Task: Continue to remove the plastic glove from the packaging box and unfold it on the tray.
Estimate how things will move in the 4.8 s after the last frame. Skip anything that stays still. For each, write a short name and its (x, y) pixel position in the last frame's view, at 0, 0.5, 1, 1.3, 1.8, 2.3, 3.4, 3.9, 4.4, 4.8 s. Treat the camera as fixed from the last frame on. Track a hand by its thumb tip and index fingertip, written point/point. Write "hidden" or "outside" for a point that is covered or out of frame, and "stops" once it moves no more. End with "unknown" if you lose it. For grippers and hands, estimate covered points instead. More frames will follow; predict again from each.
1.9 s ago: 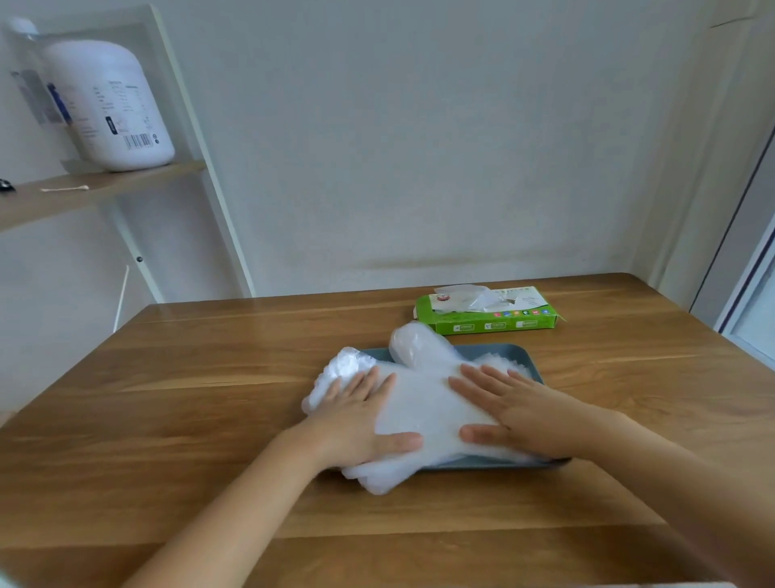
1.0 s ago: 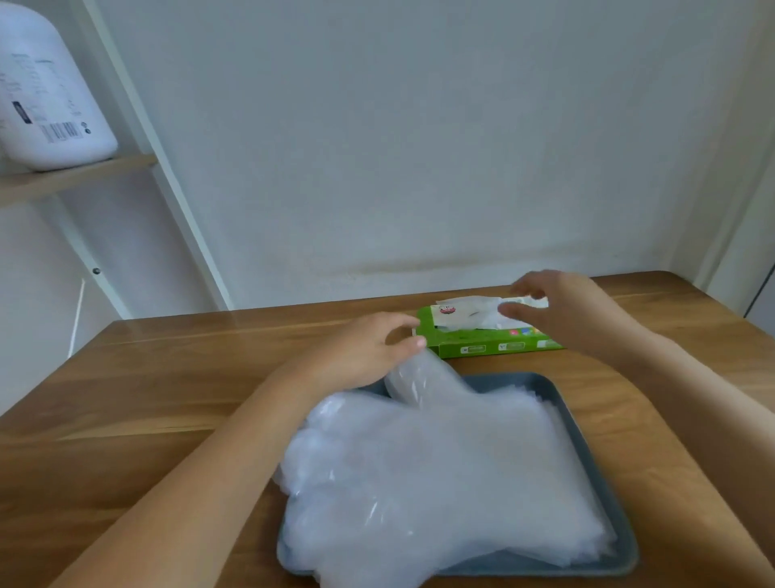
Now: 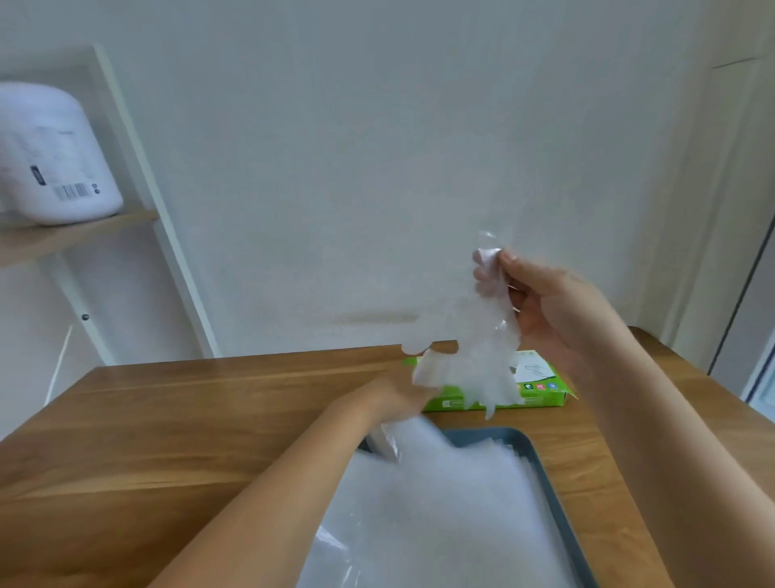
clear plastic glove: (472, 346) (472, 372) (458, 432) (446, 464) (405, 394) (467, 571) (397, 543) (425, 532) (409, 540) (409, 540)
clear plastic glove: (482, 352) (519, 381) (536, 429) (592, 450) (630, 483) stops
left hand: (439, 382)/(438, 389) (456, 353)/(457, 367) (430, 376)/(420, 412) (415, 353)/(408, 409) (332, 313)/(378, 320) (312, 518)/(357, 334) (345, 472)/(330, 470) (437, 496)/(419, 430) (439, 546)/(395, 449) outside/(356, 465)
right hand: (498, 257)/(473, 261) (502, 278)/(481, 309) (548, 365)/(530, 391) (620, 390)/(643, 437) (477, 434)/(433, 466) (445, 479)/(350, 453) (462, 496)/(434, 434) (462, 487)/(445, 438) (424, 528)/(421, 458) (479, 516)/(478, 447)

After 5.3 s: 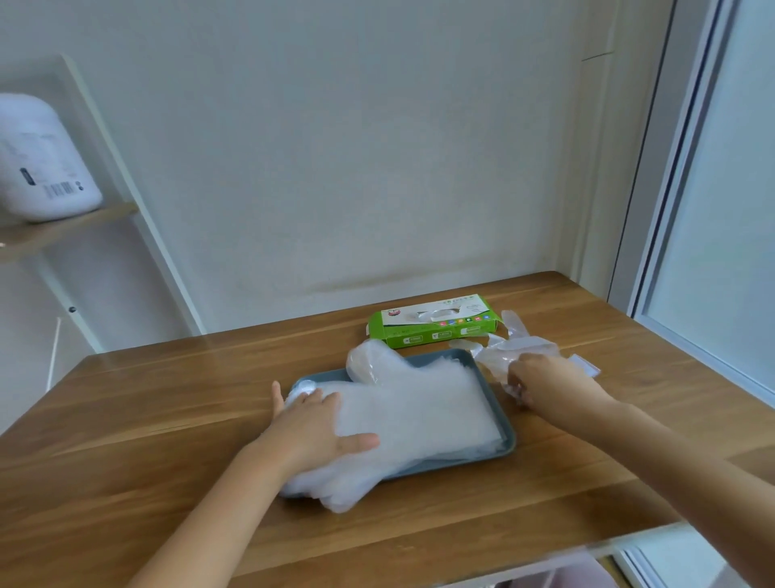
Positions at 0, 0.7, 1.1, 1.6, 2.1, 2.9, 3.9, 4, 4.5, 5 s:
clear plastic glove: (523, 356) (484, 332) (366, 328) (335, 315) (377, 418) (398, 425) stops
clear plastic glove: hidden hidden hidden hidden hidden hidden hidden hidden (429, 320) (443, 305)
left hand: (381, 434)/(344, 390) (451, 327)/(446, 273) (346, 351)/(332, 350) (264, 355)/(269, 346) (312, 427)/(312, 439) (399, 426)/(383, 381) (350, 362)/(345, 341) (367, 333)/(363, 315) (412, 336)/(413, 323) (413, 340)/(415, 324)
right hand: (514, 386)/(507, 386) (465, 287)/(465, 297) (397, 290)/(386, 279) (380, 318)/(380, 315) (442, 429)/(441, 420) (430, 365)/(409, 351) (431, 331)/(436, 334) (439, 313)/(437, 299) (434, 319)/(437, 317) (449, 287)/(450, 291)

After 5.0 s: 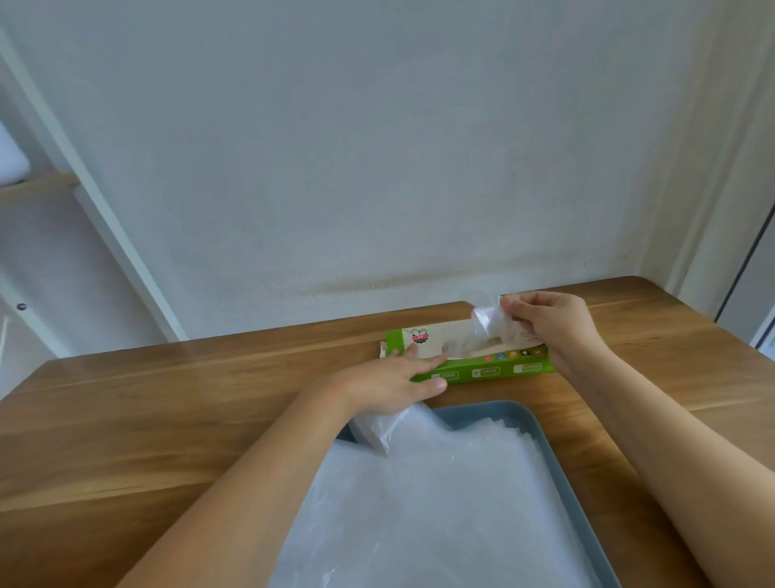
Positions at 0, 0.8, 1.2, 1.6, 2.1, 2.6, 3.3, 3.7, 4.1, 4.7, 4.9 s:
clear plastic glove: (490, 327) (478, 323) (499, 274) (500, 348) (426, 368) (348, 453) (303, 468) (380, 484) (405, 495) (416, 487) (416, 487)
left hand: (447, 380)/(449, 351) (498, 378)/(482, 347) (492, 360)/(485, 358) (497, 288)/(487, 293) (413, 396)/(407, 366) unknown
right hand: (500, 302)/(502, 308) (502, 287)/(493, 294) (540, 187)/(515, 203) (463, 245)/(460, 287) (445, 373)/(416, 335) (122, 468)/(279, 530) (340, 397)/(361, 508) (466, 437)/(485, 497) (483, 444)/(493, 492) (436, 465)/(427, 405) (402, 496)/(393, 435)

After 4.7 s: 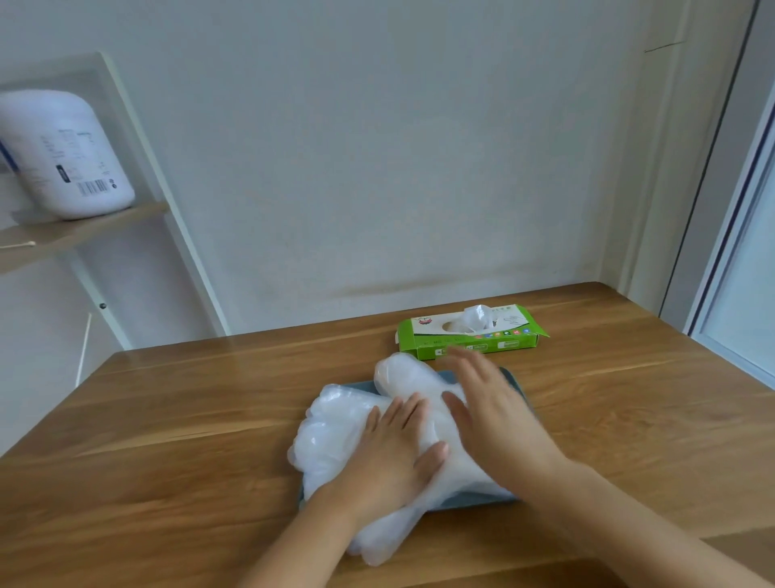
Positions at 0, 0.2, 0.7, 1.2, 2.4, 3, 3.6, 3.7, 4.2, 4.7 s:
clear plastic glove: (476, 319) (476, 319) (476, 319) (476, 319) (478, 308) (480, 310) (482, 307) (490, 302) (510, 267) (538, 287)
left hand: (440, 441)/(424, 393) (428, 437)/(421, 391) (403, 464)/(375, 400) (386, 360)/(378, 340) (492, 353)/(488, 301) (483, 326)/(458, 309) (468, 299)/(468, 303) (474, 311)/(470, 317) (480, 339)/(481, 342) (511, 280)/(492, 269)
right hand: (440, 388)/(434, 353) (418, 415)/(409, 382) (457, 449)/(452, 387) (487, 352)/(480, 332) (487, 294)/(478, 307) (485, 298)/(490, 295) (485, 289)/(481, 294) (494, 287)/(489, 292) (533, 203)/(524, 212) (478, 239)/(475, 255)

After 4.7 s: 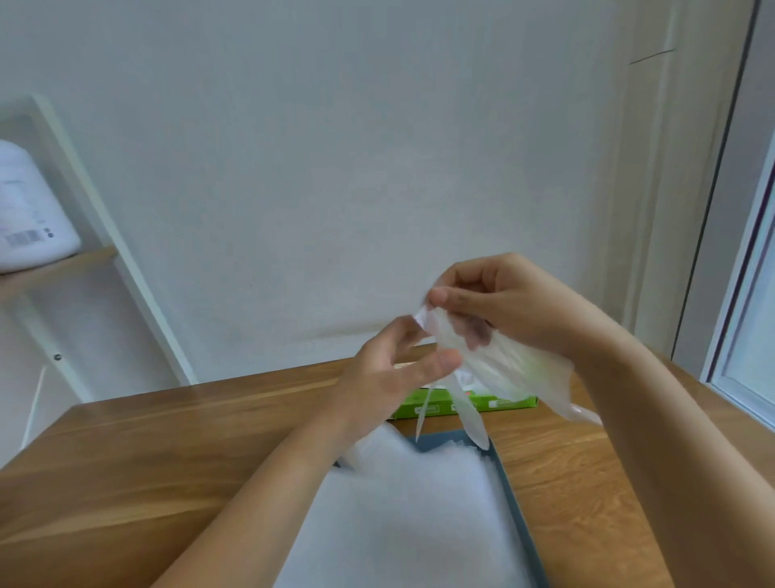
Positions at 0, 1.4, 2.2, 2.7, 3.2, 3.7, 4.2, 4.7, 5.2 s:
clear plastic glove: (496, 364) (349, 534) (386, 531) stops
clear plastic glove: hidden (463, 381) (463, 381) (463, 381) (463, 381) (463, 381) (463, 380) (463, 379) (455, 363)
left hand: (466, 349)/(454, 325) (256, 519)/(284, 509) (380, 520)/(382, 467) outside/(361, 474) outside/(306, 488) outside/(307, 485) outside/(307, 474) (431, 416)/(427, 385) (449, 416)/(446, 390)
right hand: (429, 294)/(428, 313) (408, 451)/(400, 474) (437, 454)/(433, 433) (384, 581)/(376, 484) outside/(400, 480) (383, 482)/(358, 432) (404, 377)/(408, 351) (457, 413)/(433, 354) (444, 326)/(444, 328)

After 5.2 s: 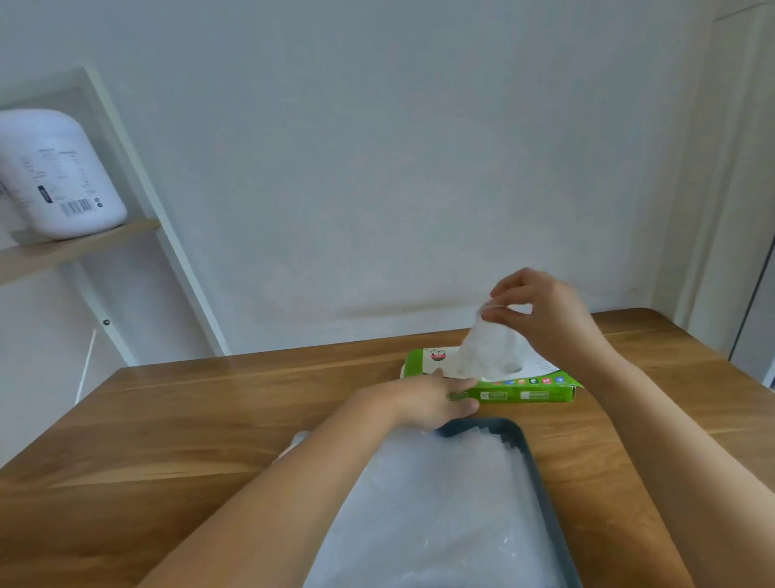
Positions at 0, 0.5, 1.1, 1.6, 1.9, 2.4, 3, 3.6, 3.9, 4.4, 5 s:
clear plastic glove: (490, 346) (474, 322) (518, 315) (566, 316) (546, 442) (396, 402) (313, 509) (387, 517) (386, 513) (398, 519) (402, 522)
clear plastic glove: hidden (474, 344) (491, 349) (443, 376) stops
left hand: (479, 399)/(477, 374) (430, 292)/(437, 319) (476, 315)/(472, 306) (405, 284)/(392, 273) (500, 353)/(490, 294) (324, 322)/(331, 361) (291, 378)/(285, 403) (347, 418)/(340, 392) (419, 549)/(407, 551) (415, 554)/(399, 558) (411, 560)/(410, 456)
right hand: (480, 307)/(480, 310) (507, 256)/(498, 262) (549, 248)/(544, 258) (548, 202)/(551, 236) (449, 313)/(458, 351) (409, 360)/(406, 350) (386, 408)/(402, 442) (454, 483)/(471, 495) (450, 492)/(465, 493) (404, 449)/(388, 438) (423, 408)/(406, 393)

